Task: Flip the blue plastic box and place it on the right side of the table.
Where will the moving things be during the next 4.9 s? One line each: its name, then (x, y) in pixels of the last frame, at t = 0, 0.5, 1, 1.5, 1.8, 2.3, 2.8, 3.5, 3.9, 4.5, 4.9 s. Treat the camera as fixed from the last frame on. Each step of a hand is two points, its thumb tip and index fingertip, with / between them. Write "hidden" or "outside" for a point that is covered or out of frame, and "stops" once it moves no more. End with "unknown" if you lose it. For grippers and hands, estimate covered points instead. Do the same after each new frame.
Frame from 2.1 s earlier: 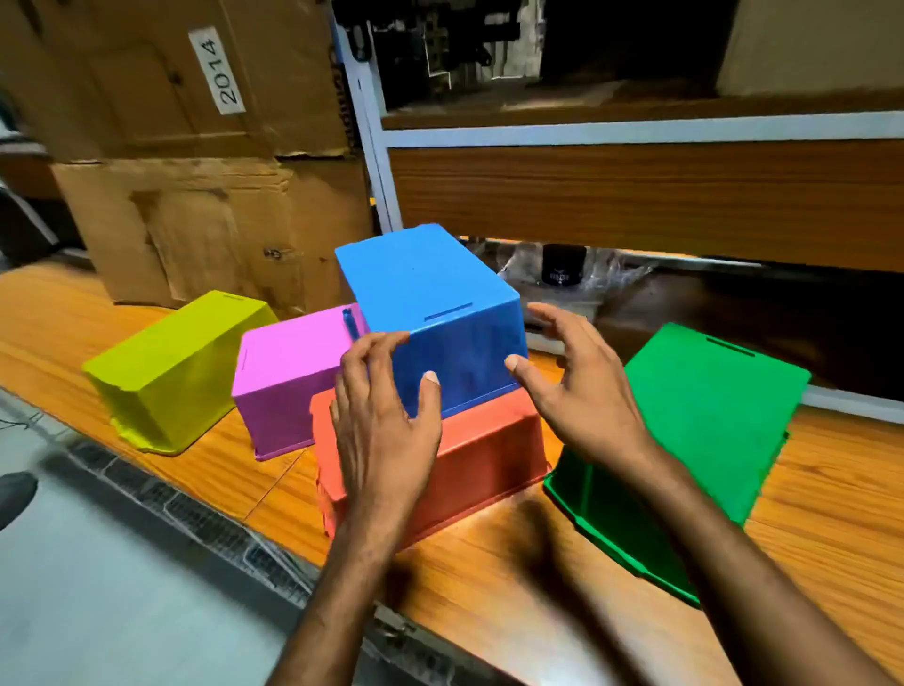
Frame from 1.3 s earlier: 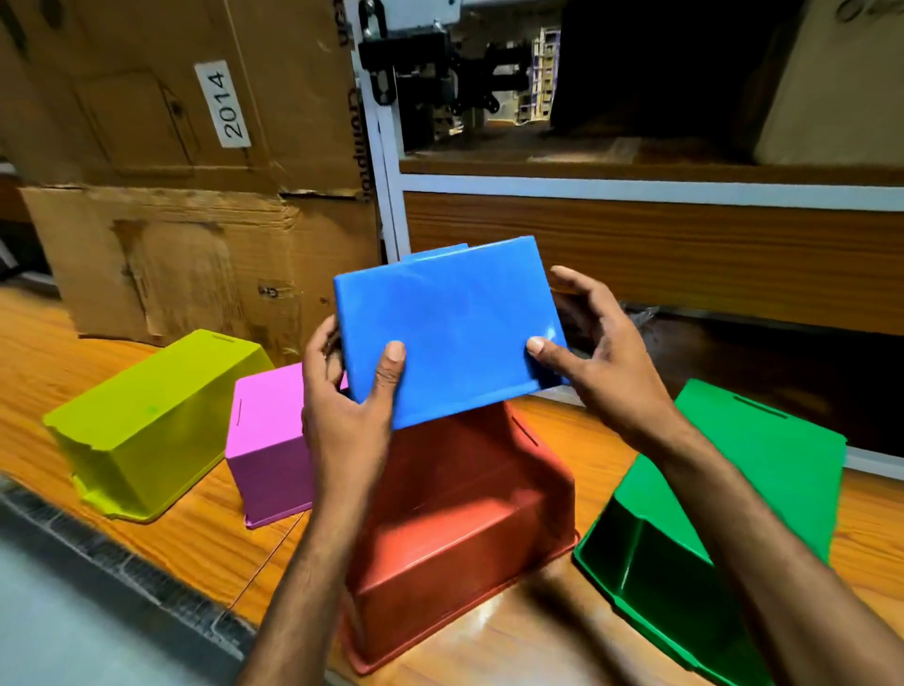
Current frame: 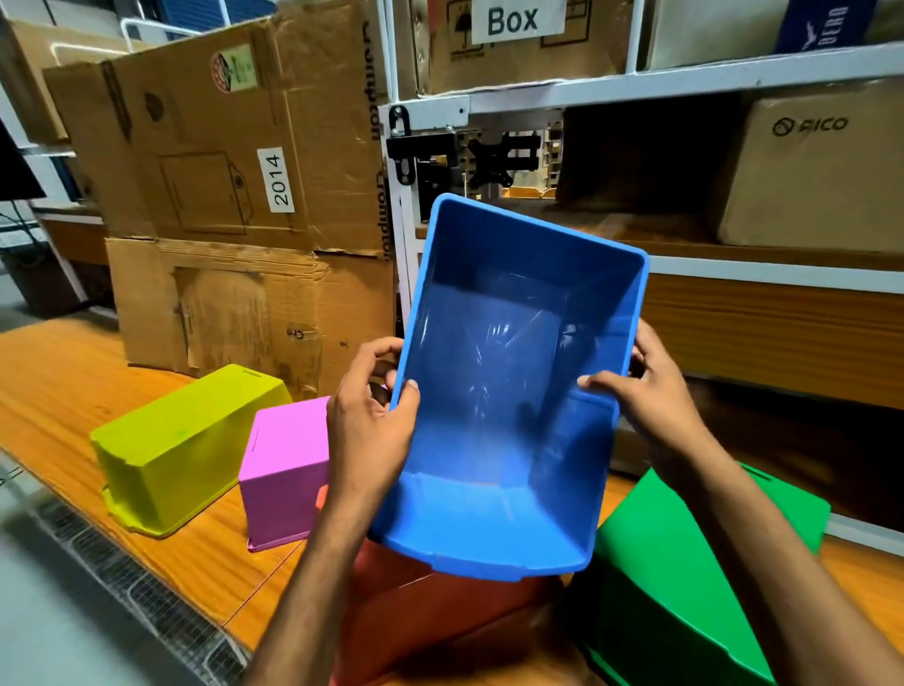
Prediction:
blue plastic box: (506, 385) (528, 416) (666, 449) outside outside hidden hidden hidden hidden hidden hidden
left hand: (412, 384)/(408, 348) (430, 419)/(415, 379) (531, 552)/(496, 438) outside/(649, 624) outside unknown
right hand: (584, 391)/(595, 329) (630, 486)/(630, 392) (845, 574)/(854, 455) outside unknown

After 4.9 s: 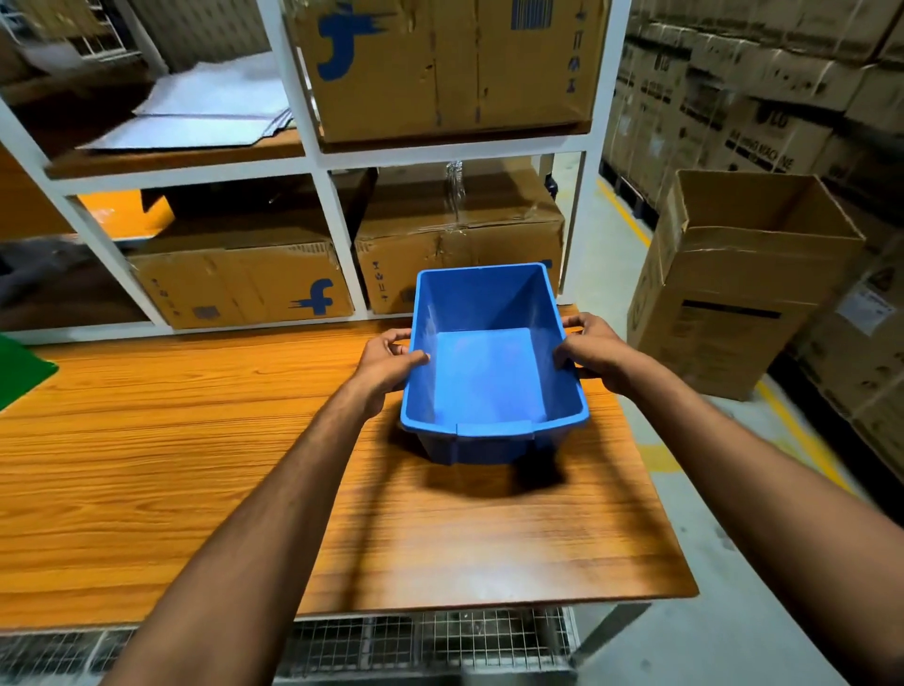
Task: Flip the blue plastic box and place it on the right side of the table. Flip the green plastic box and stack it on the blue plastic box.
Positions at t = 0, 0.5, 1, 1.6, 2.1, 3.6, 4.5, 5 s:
blue plastic box: (489, 362) (527, 354) (535, 340) stops
green plastic box: (21, 371) (21, 371) (21, 371) (21, 371) (21, 371) (21, 371) (21, 371) (24, 399)
left hand: (428, 354)/(414, 333) (466, 346)/(461, 333) (480, 338)/(473, 326) (462, 374)/(438, 350) (360, 623)/(320, 561) outside outside outside
right hand: (554, 362)/(554, 329) (603, 356)/(594, 332) (620, 342)/(607, 316) (627, 363)/(630, 324) (431, 629)/(405, 577) outside outside outside

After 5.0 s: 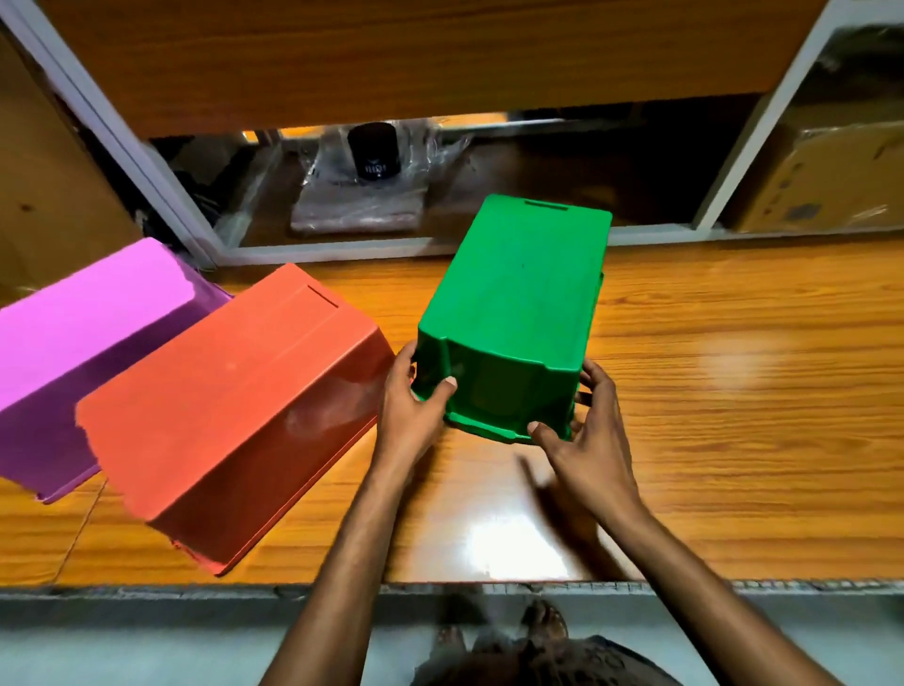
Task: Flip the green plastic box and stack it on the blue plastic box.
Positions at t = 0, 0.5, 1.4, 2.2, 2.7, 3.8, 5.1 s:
green plastic box: (514, 314) (589, 230) (646, 281) (637, 282) (654, 278) outside outside
left hand: (455, 385)/(422, 341) (483, 254)/(460, 214) (505, 299)/(507, 258) (519, 314)/(526, 297) (535, 317)/(541, 299) outside outside
right hand: (533, 429)/(577, 356) (670, 283)/(725, 216) (890, 163)/outside (705, 334)/(759, 224) (758, 318)/(806, 207) outside unknown

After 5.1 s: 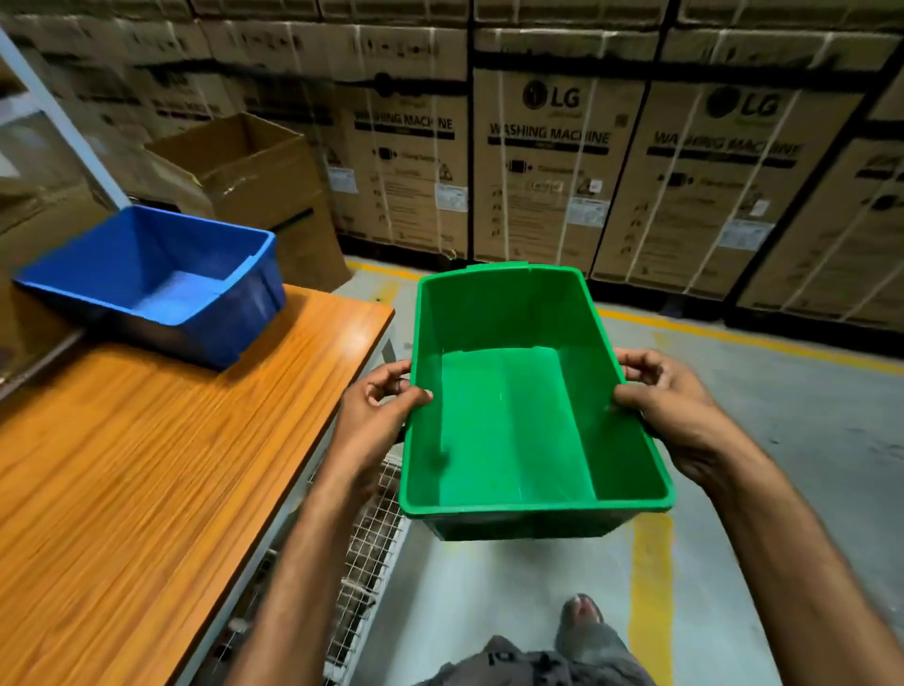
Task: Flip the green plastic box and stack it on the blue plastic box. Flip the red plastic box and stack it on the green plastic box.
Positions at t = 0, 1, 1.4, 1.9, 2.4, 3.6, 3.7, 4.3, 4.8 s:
green plastic box: (523, 399) (303, 253) (128, 193) (72, 232) (103, 275) (122, 297) stops
left hand: (424, 391)/(422, 355) (293, 226)/(255, 200) (138, 188)/(79, 152) (83, 224)/(52, 216) (94, 240)/(80, 237) (128, 239)/(82, 231) (165, 243)/(121, 227) (377, 385)/(332, 388) outside
right hand: (611, 398)/(597, 361) (420, 162)/(393, 127) (287, 131)/(258, 85) (217, 148)/(179, 115) (207, 174)/(179, 170) (238, 176)/(224, 155) (259, 176)/(244, 152) (398, 350)/(368, 344) (465, 642)/(414, 655)

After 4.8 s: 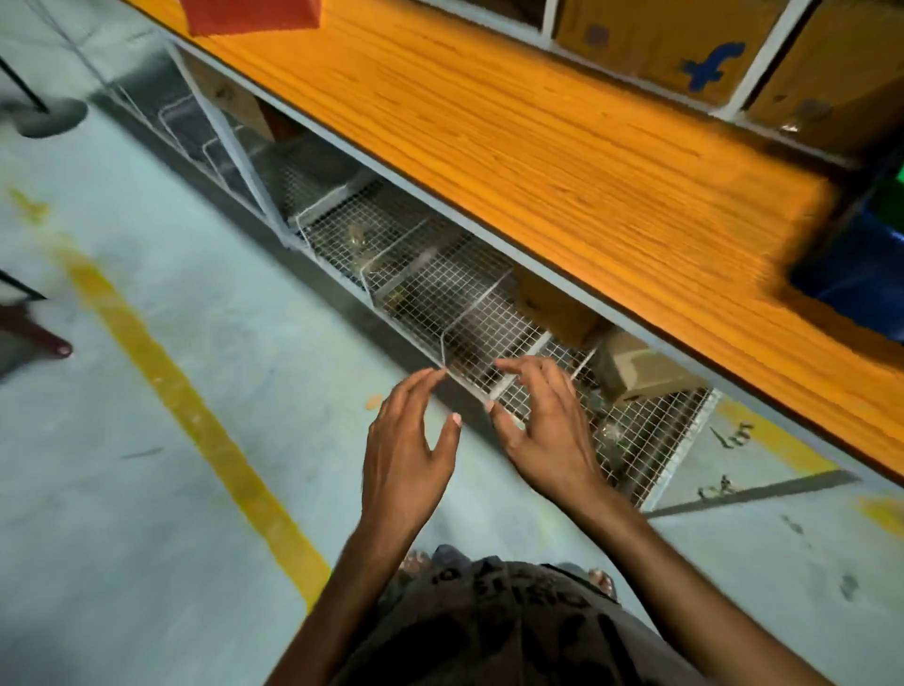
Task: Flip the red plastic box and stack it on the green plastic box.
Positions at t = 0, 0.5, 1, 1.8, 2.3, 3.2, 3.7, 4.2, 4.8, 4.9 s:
red plastic box: (251, 14) (251, 14) (251, 14) (251, 14) (251, 14) outside outside outside outside outside
left hand: (443, 413)/(432, 368) (231, 313)/(209, 272) (111, 158)/(87, 115) (85, 9)/outside outside outside outside outside outside outside
right hand: (480, 401)/(488, 361) (265, 302)/(275, 265) (154, 141)/(157, 109) outside outside outside outside outside outside outside

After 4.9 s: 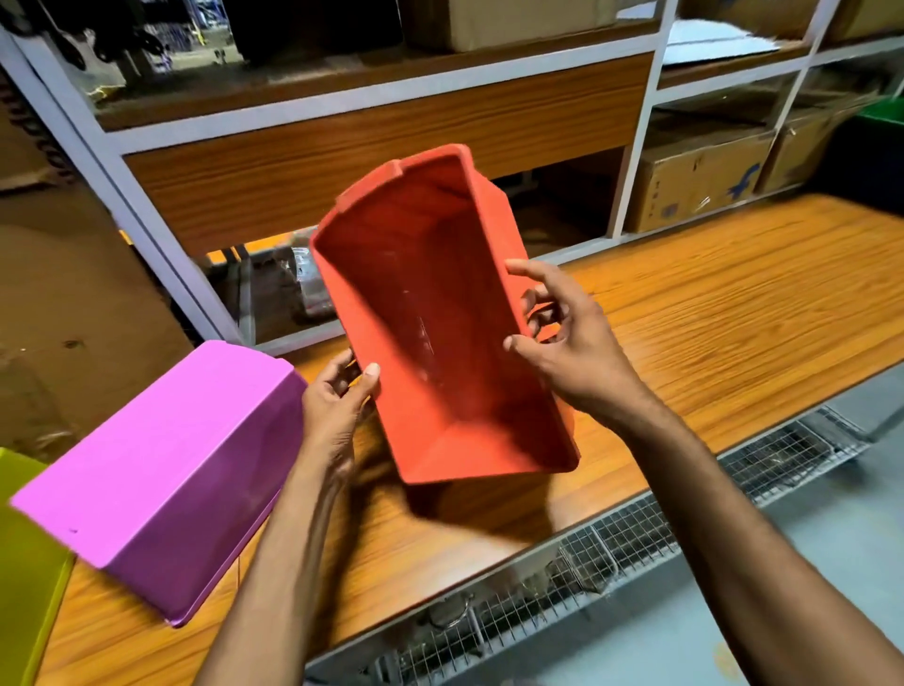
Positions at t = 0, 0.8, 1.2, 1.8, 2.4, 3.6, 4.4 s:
red plastic box: (445, 318) (469, 338) (489, 348) (690, 502) outside outside outside
left hand: (377, 370)/(368, 350) (423, 342)/(406, 301) (407, 378)/(400, 316) (584, 402)/(587, 401) outside outside outside
right hand: (512, 344)/(508, 267) (532, 405)/(535, 351) (563, 421)/(568, 368) (843, 496)/(804, 458) outside outside outside

